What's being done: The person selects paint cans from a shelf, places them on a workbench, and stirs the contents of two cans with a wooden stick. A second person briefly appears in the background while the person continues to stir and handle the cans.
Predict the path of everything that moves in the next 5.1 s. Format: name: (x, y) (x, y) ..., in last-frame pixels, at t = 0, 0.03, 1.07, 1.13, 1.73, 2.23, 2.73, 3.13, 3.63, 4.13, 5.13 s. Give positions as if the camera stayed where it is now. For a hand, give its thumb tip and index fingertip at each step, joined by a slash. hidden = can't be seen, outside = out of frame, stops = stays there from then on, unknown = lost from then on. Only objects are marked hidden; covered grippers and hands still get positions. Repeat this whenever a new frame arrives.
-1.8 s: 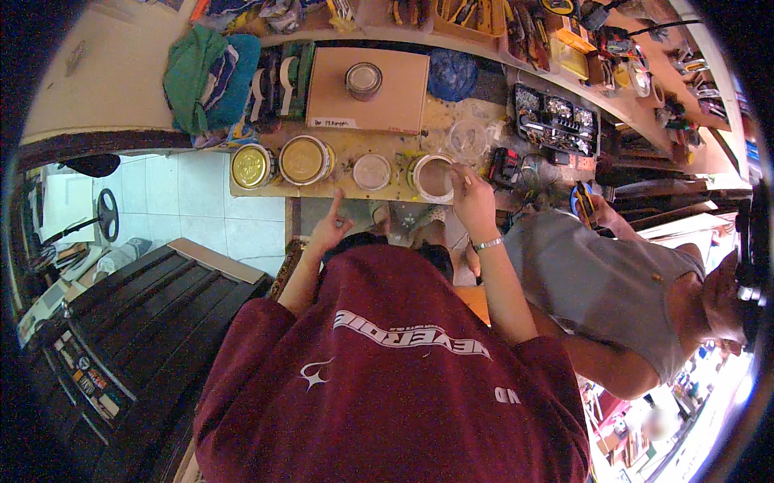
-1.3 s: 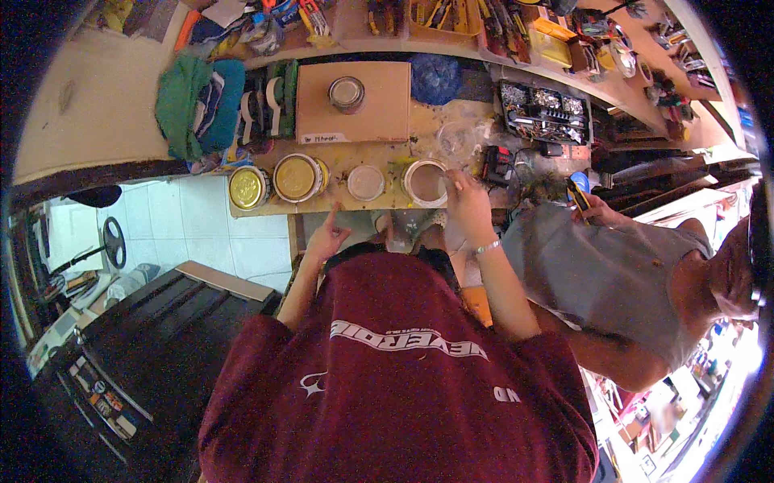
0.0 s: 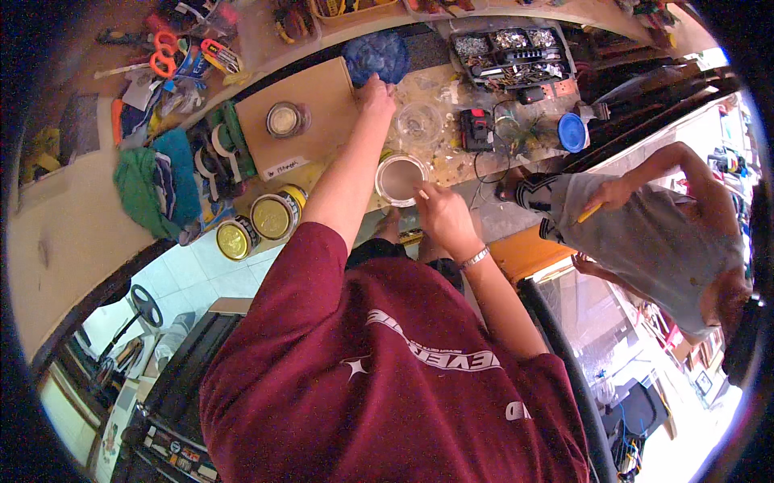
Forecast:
wooden stirring stick: (416, 187) (409, 188) (406, 175) (411, 164) (423, 171) (416, 178) (416, 167) (415, 162) (422, 171) (409, 177) (418, 170)
round blue and grey rag: (375, 58) (375, 57) (320, 140) (317, 151) (280, 237) (320, 223) (318, 232) (314, 231) stops
left hand: (374, 72)/(373, 77) (373, 72)/(374, 76) (268, 170)/(291, 132) (261, 179)/(287, 142) (245, 233)/(259, 197) (332, 196)/(347, 171) (351, 207)/(336, 193) (341, 203)/(323, 193) (350, 207)/(320, 189) (333, 197)/(311, 184) (344, 201)/(323, 186)
right hand: (417, 197)/(414, 184) (413, 199)/(410, 188) (408, 177)/(409, 171) (414, 172)/(414, 165) (423, 175)/(424, 168) (421, 178)/(419, 174) (417, 169)/(418, 166) (418, 169)/(416, 161) (421, 174)/(421, 166) (415, 177)/(414, 175) (425, 171)/(427, 166)

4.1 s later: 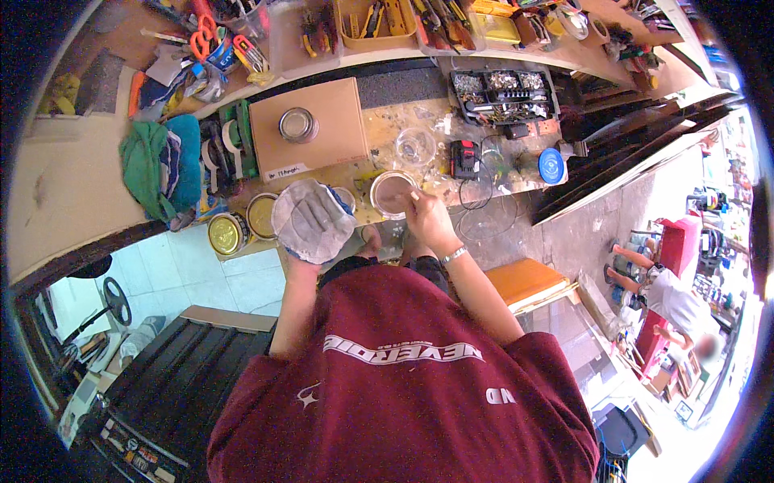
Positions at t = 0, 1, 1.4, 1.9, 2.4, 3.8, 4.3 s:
wooden stirring stick: (400, 198) (409, 192) (408, 197) (405, 185) (428, 187) hidden hidden
round blue and grey rag: (313, 221) (316, 226) (241, 214) (170, 219) (195, 195) (434, 206) (432, 213)
left hand: (331, 206)/(311, 191) (339, 212)/(321, 195) (255, 196)/(234, 176) (143, 192)/(166, 160) (166, 177)/(193, 161) unknown
right hand: (405, 199)/(405, 197) (415, 194)/(417, 190) (417, 190)/(419, 191) (419, 180)/(418, 183) (435, 182)/(437, 181) (436, 230)/(441, 209) (498, 259)/(473, 204)

